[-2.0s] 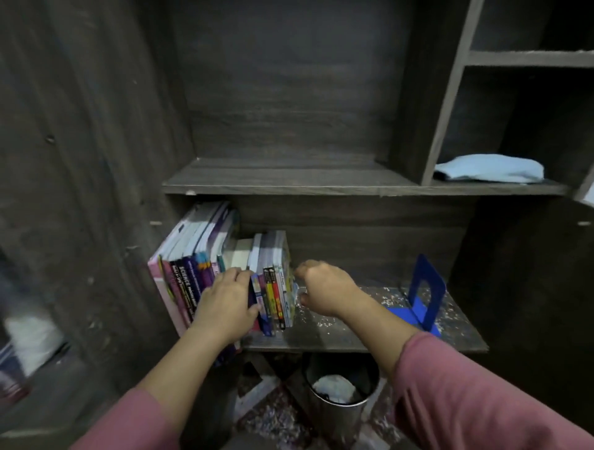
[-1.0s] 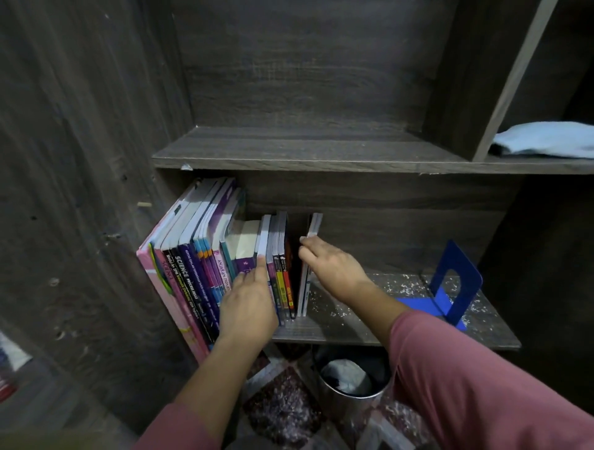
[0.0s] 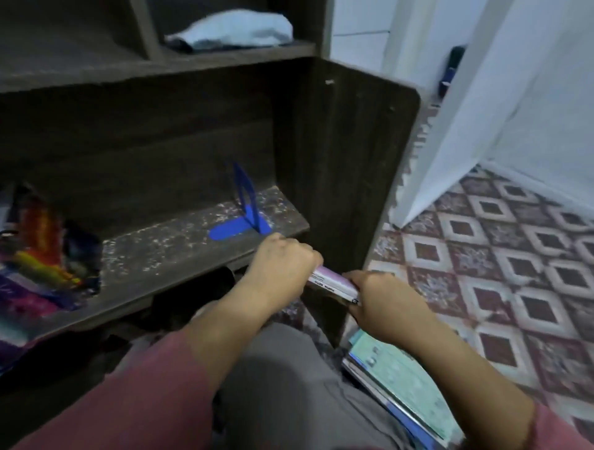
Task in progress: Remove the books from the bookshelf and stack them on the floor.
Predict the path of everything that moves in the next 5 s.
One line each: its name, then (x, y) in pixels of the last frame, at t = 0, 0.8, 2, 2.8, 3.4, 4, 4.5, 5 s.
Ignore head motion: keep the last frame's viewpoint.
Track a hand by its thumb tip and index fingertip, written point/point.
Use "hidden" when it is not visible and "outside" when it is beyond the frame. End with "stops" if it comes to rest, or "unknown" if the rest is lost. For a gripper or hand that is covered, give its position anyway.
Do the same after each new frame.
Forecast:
thin lilac and white books: (332, 283) (420, 339) hidden hidden hidden (409, 357) stops
yellow, red and black paperbacks: (48, 246) (48, 246) (48, 246) (50, 249) (78, 215) (301, 289) (395, 360) (428, 346)
left hand: (300, 265)/(313, 263) (357, 330)/(358, 317) (163, 262)/(152, 243) (3, 281)/outside (59, 258)/outside (270, 278)/(277, 270) (370, 349)/(377, 339) (356, 330)/(361, 320)
right hand: (344, 294)/(337, 277) (427, 365)/(414, 337) (216, 242)/(211, 224) (48, 247)/(2, 216) (98, 193)/(99, 197) (301, 303)/(308, 287) (421, 373)/(405, 358) (428, 368)/(422, 334)

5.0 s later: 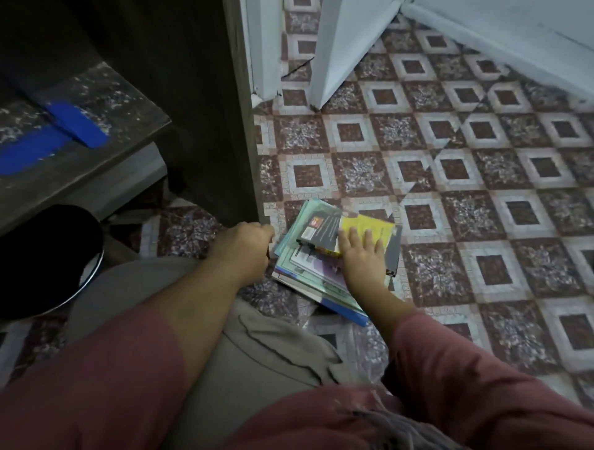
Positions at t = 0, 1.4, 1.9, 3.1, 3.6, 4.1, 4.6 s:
yellow, red and black paperbacks: (351, 237) hidden hidden (333, 274) stops
small blue illustrated books: outside outside outside outside (343, 217) (352, 238) (345, 258)
right hand: (353, 259)/(344, 226) outside outside outside (348, 234)/(346, 224) (345, 263)/(348, 234) (308, 232)/(318, 210)

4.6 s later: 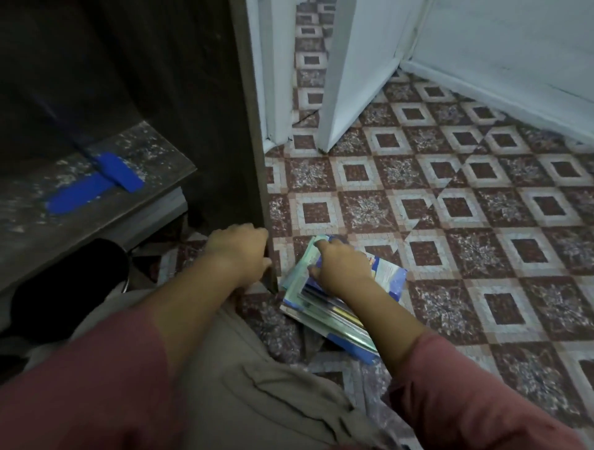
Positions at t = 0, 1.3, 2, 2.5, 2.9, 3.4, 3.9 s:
thick purple novel with dark paperback: hidden outside outside outside outside (323, 241) (364, 246)
left hand: (272, 254)/(265, 233) outside outside outside outside (297, 232)/(312, 209) (309, 257)/(315, 230)
right hand: (310, 265)/(319, 245) outside outside outside outside (326, 256)/(349, 228) (381, 264)/(376, 245)

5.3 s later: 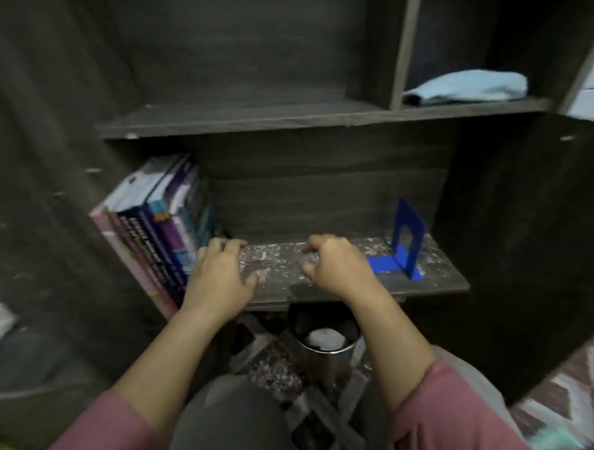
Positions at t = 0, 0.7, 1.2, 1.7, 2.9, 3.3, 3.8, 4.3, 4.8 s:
teal and white workbooks: (193, 215) (197, 207) (221, 217) (265, 213) outside outside outside outside outside
left hand: (259, 269)/(241, 240) (212, 237)/(173, 210) (225, 242)/(209, 241) (247, 225)/(246, 201) outside outside outside (488, 321)/(482, 294) (259, 266)/(247, 230)
right hand: (305, 260)/(303, 249) (292, 279)/(291, 270) (300, 274)/(299, 267) (307, 255)/(302, 238) outside outside outside (534, 345)/(542, 316) (295, 259)/(297, 240)

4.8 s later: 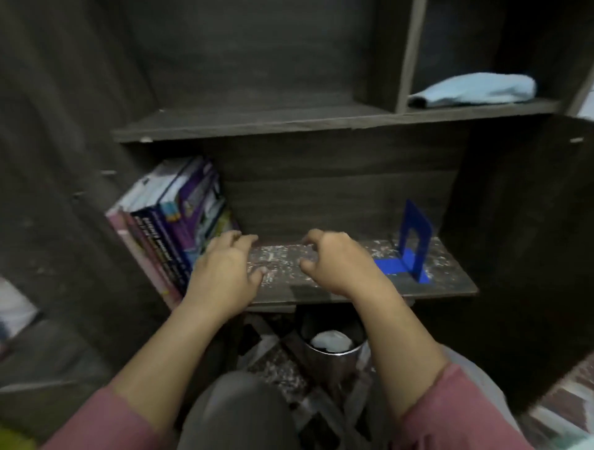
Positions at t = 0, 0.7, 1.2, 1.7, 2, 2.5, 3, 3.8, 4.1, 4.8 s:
purple and light blue workbooks: (197, 215) (217, 223) (229, 217) (316, 225) (468, 268) outside outside outside outside outside
left hand: (265, 265)/(253, 231) (201, 229)/(173, 203) (224, 243)/(214, 252) (298, 214)/(303, 204) (486, 244)/(474, 226) outside outside outside (529, 363)/(525, 332) (261, 279)/(251, 252)
right hand: (300, 259)/(302, 240) (292, 285)/(291, 275) (299, 280)/(298, 268) (378, 228)/(377, 172) outside/(586, 228) outside outside outside (581, 383)/(586, 358) (306, 288)/(305, 274)

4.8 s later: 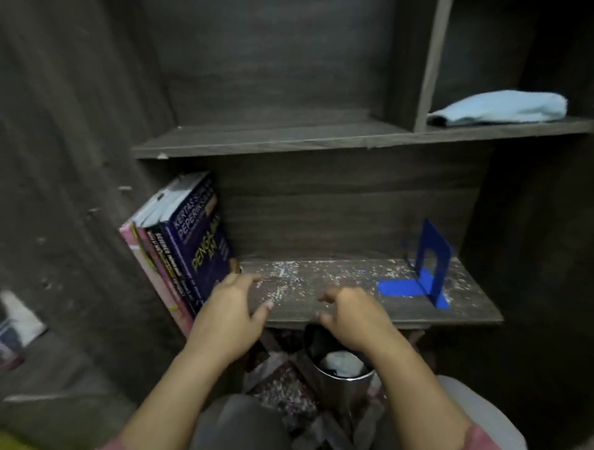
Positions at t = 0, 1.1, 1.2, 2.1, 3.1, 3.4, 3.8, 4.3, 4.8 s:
navy exam book with blue-black science book: (195, 241) (232, 228) (239, 225) outside outside outside outside outside hidden
left hand: (272, 300)/(262, 271) (231, 264)/(222, 264) (234, 257)/(228, 254) (537, 360)/(542, 309) outside outside outside (369, 321)/(359, 294) (224, 288)/(198, 263)
right hand: (318, 310)/(317, 295) (310, 320)/(308, 309) (309, 320)/(306, 308) outside outside outside outside (422, 317)/(431, 287) (302, 308)/(300, 286)

